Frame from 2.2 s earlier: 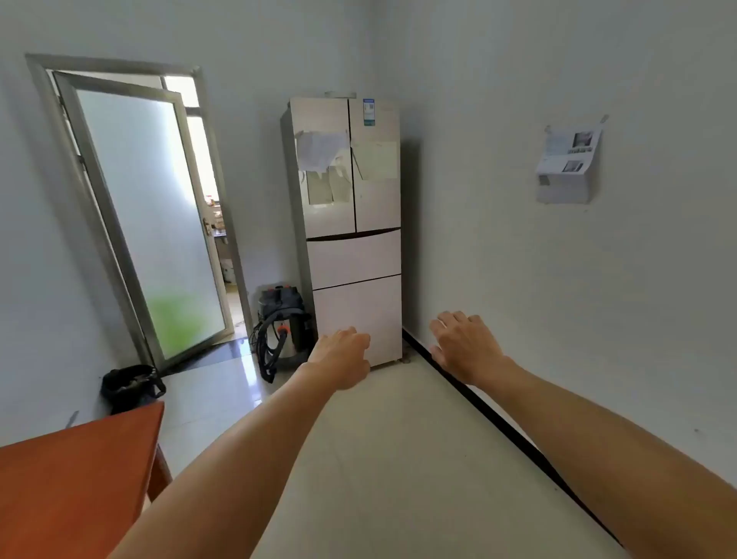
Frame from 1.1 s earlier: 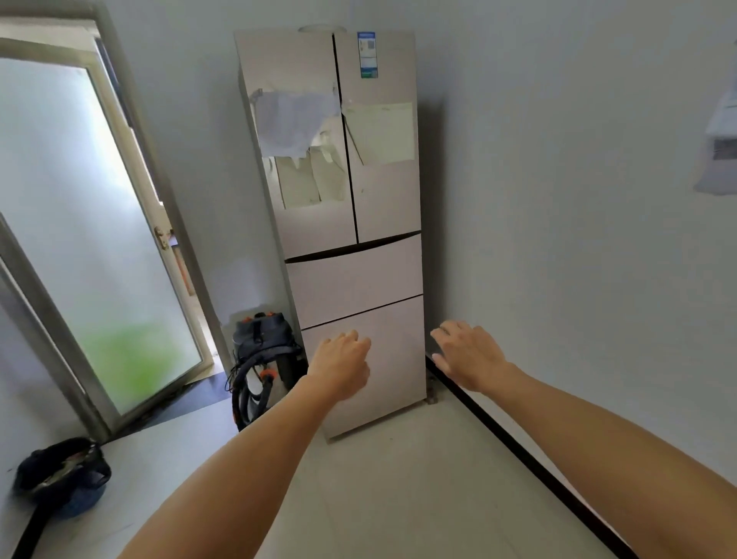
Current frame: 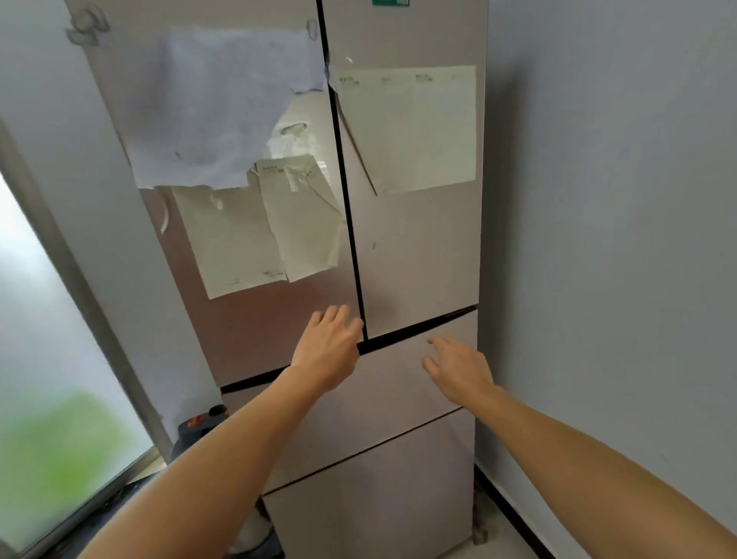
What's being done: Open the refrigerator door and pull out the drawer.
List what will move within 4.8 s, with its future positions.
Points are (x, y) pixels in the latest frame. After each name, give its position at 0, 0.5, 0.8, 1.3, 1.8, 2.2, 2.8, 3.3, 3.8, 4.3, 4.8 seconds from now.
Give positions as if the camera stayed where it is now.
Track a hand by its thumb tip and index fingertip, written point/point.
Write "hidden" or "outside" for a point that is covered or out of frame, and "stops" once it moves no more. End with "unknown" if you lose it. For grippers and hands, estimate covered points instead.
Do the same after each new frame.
right upper refrigerator door: (409, 156) (407, 195) (410, 202) (418, 190) (457, 172) (499, 161) (515, 144) (476, 216) stops
left upper refrigerator door: (230, 179) (230, 179) (230, 179) (230, 179) (230, 179) (230, 179) (230, 179) (230, 179) (279, 193) (269, 223) (267, 208)
left hand: (344, 345)/(346, 337) (362, 264)/(373, 239) (365, 263)/(375, 242) (396, 280)/(405, 262) (386, 211)/(368, 191) (455, 189)/(443, 181) (572, 174)/(561, 168) (516, 219)/(512, 202) (329, 341)/(330, 350) (279, 347)/(289, 352) (286, 347)/(296, 348)
right hand: (427, 354)/(431, 340) (421, 302)/(410, 321) (419, 306)/(404, 321) (432, 314)/(420, 327) (479, 284)/(492, 260) (505, 296)/(496, 275) (575, 280)/(571, 248) (568, 275)/(560, 256) (399, 287)/(391, 270) (337, 232)/(343, 210) (338, 238)/(347, 209)

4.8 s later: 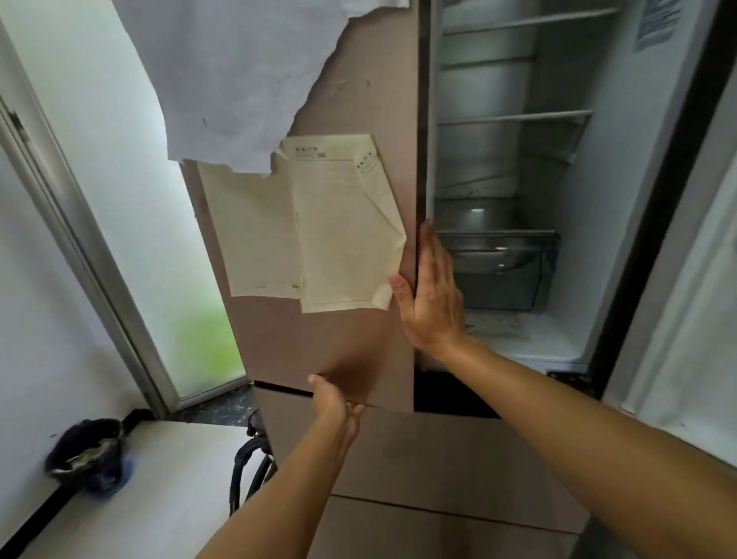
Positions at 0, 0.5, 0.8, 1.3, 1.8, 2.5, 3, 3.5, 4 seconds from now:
left upper refrigerator door: (305, 202) (265, 250) (161, 244) (31, 210) (42, 197) (243, 253) stops
clear refrigerator drawer: (497, 270) (497, 270) (497, 270) (497, 270) (497, 270) (497, 270) (430, 267) (429, 282) (422, 327)
left hand: (316, 372)/(338, 371) (242, 419)/(265, 435) (57, 418)/(70, 393) (8, 374)/outside outside (316, 297)/(319, 287) (373, 255)/(381, 233) (362, 269)/(374, 249) (350, 306)/(362, 284)
right hand: (391, 267)/(427, 221) (282, 397)/(308, 324) (341, 394)/(355, 360) (175, 446)/(200, 421) (153, 430)/(121, 397) (417, 301)/(424, 284) (489, 255)/(480, 241) (509, 269)/(491, 252) (518, 314)/(499, 293)

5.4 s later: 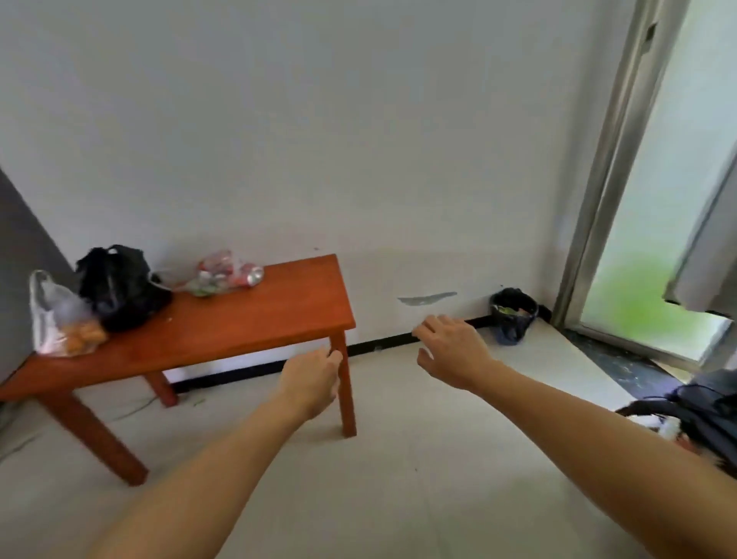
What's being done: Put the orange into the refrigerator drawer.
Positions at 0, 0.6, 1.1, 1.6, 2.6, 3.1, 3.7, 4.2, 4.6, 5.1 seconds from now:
translucent plastic bag of oranges: (66, 323) (66, 323) (66, 323) (66, 323) (41, 345) (39, 345) (38, 352) (40, 348) (44, 350) (58, 359)
orange: hidden hidden hidden hidden hidden hidden (60, 343) (71, 342) (80, 341) (92, 340)
left hand: (346, 367)/(343, 363) (133, 361)/(135, 356) (28, 345)/(30, 346) outside (25, 332)/(44, 321) (10, 352)/(29, 351) (7, 349)/(15, 362) (10, 340)/(23, 349) (36, 335)/(27, 347) (40, 363)/(64, 348)
right hand: (429, 353)/(429, 340) (202, 323)/(199, 316) (95, 308)/(88, 302) (2, 287)/(6, 282) (61, 329)/(65, 331) (31, 341)/(38, 345) (52, 348)/(63, 340) (63, 343)/(80, 341) (68, 337)/(75, 341) (74, 350)/(100, 334)

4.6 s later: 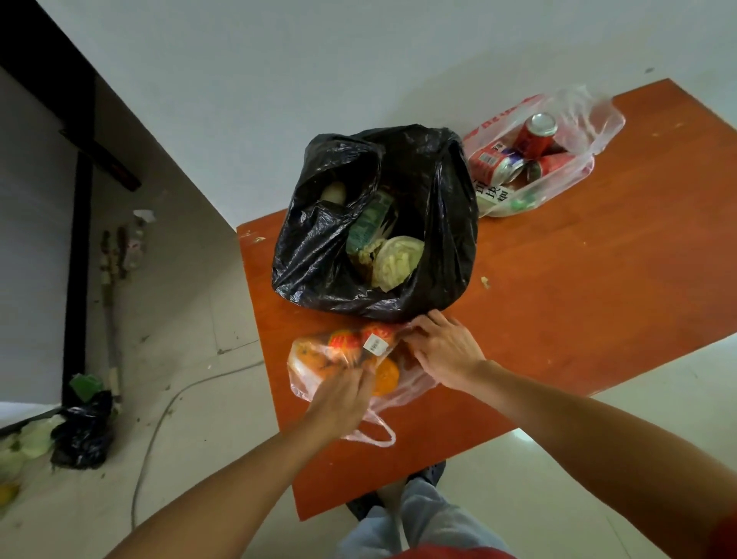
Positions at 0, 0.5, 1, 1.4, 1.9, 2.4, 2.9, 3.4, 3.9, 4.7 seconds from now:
translucent plastic bag of oranges: (359, 369) (361, 364) (386, 360) stops
orange: (383, 376) (385, 379) (392, 337) (515, 347) outside outside hidden hidden hidden hidden
orange: (432, 347) (443, 338) (471, 330) (651, 426) outside hidden hidden hidden hidden hidden
left hand: (376, 364)/(371, 391) (368, 392)/(381, 352) (411, 360)/(395, 315) (517, 394)/(538, 337) outside outside unknown
right hand: (413, 346)/(407, 342) (431, 367)/(441, 319) (451, 350)/(471, 307) (601, 438)/(646, 390) outside unknown

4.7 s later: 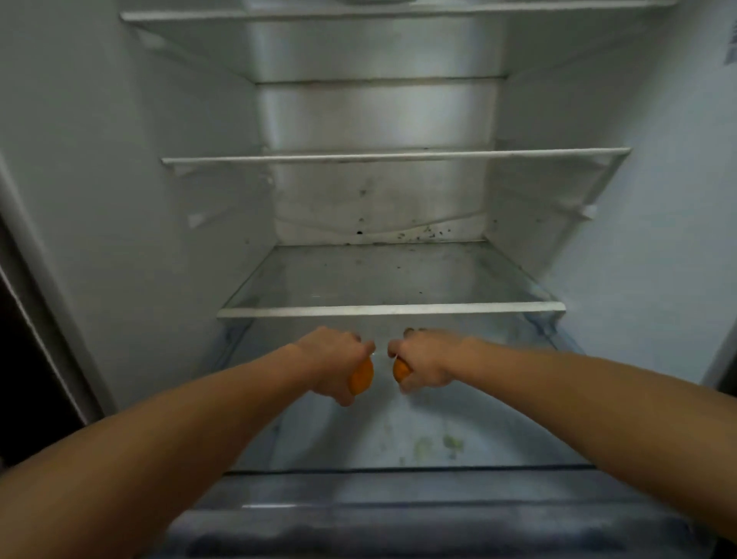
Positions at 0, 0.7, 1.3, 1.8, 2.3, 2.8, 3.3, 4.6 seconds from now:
orange: (359, 375) (367, 361) (363, 346) stops
orange: (403, 370) (415, 358) (414, 341) stops
left hand: (351, 392)/(365, 346) (368, 359)/(367, 338) (248, 377)/(239, 350) unknown
right hand: (399, 384)/(393, 353) (417, 372)/(415, 339) (335, 344)/(334, 321) outside unknown

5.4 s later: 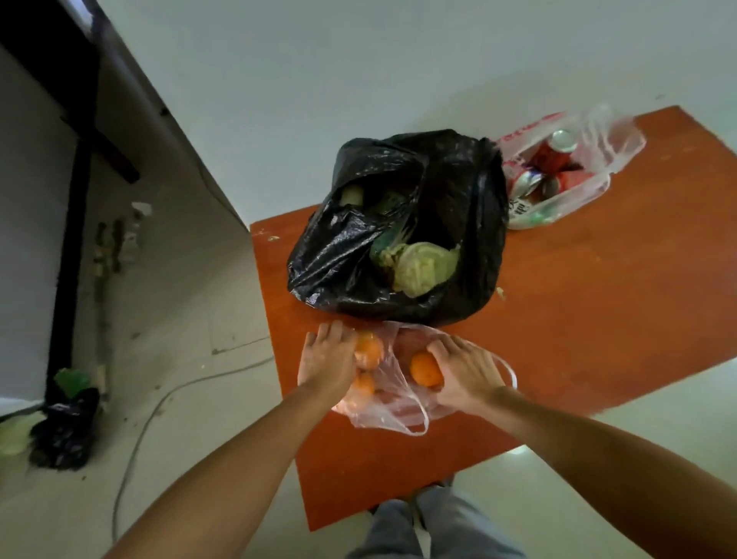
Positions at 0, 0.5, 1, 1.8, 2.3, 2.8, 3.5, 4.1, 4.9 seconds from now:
orange: (366, 350) (379, 359) (386, 359) (415, 372) (635, 382) outside hidden hidden hidden
orange: (427, 369) (447, 379) (439, 375) (483, 374) outside outside hidden hidden hidden
left hand: (352, 355)/(357, 334) (371, 357)/(383, 343) (380, 373)/(374, 351) (418, 399)/(419, 348) (606, 408)/(647, 358) outside unknown
right hand: (424, 401)/(435, 357) (437, 404)/(443, 353) (433, 398)/(434, 348) (462, 396)/(477, 349) (703, 452)/outside outside unknown

